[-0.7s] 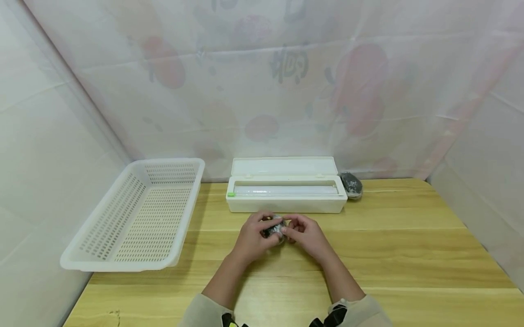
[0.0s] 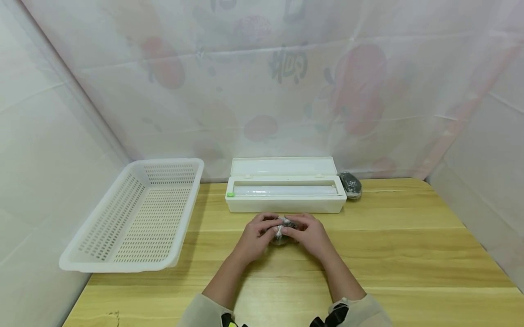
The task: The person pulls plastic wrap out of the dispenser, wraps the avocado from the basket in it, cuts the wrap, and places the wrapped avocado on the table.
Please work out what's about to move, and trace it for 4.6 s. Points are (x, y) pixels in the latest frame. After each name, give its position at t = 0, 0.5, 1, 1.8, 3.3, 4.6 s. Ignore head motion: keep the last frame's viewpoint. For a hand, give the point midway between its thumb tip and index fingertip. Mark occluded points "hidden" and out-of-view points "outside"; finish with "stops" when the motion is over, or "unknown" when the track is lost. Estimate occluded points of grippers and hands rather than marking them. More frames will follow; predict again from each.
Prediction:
right hand: (292, 223) (295, 222) (296, 221) (298, 220) (300, 216) (301, 215)

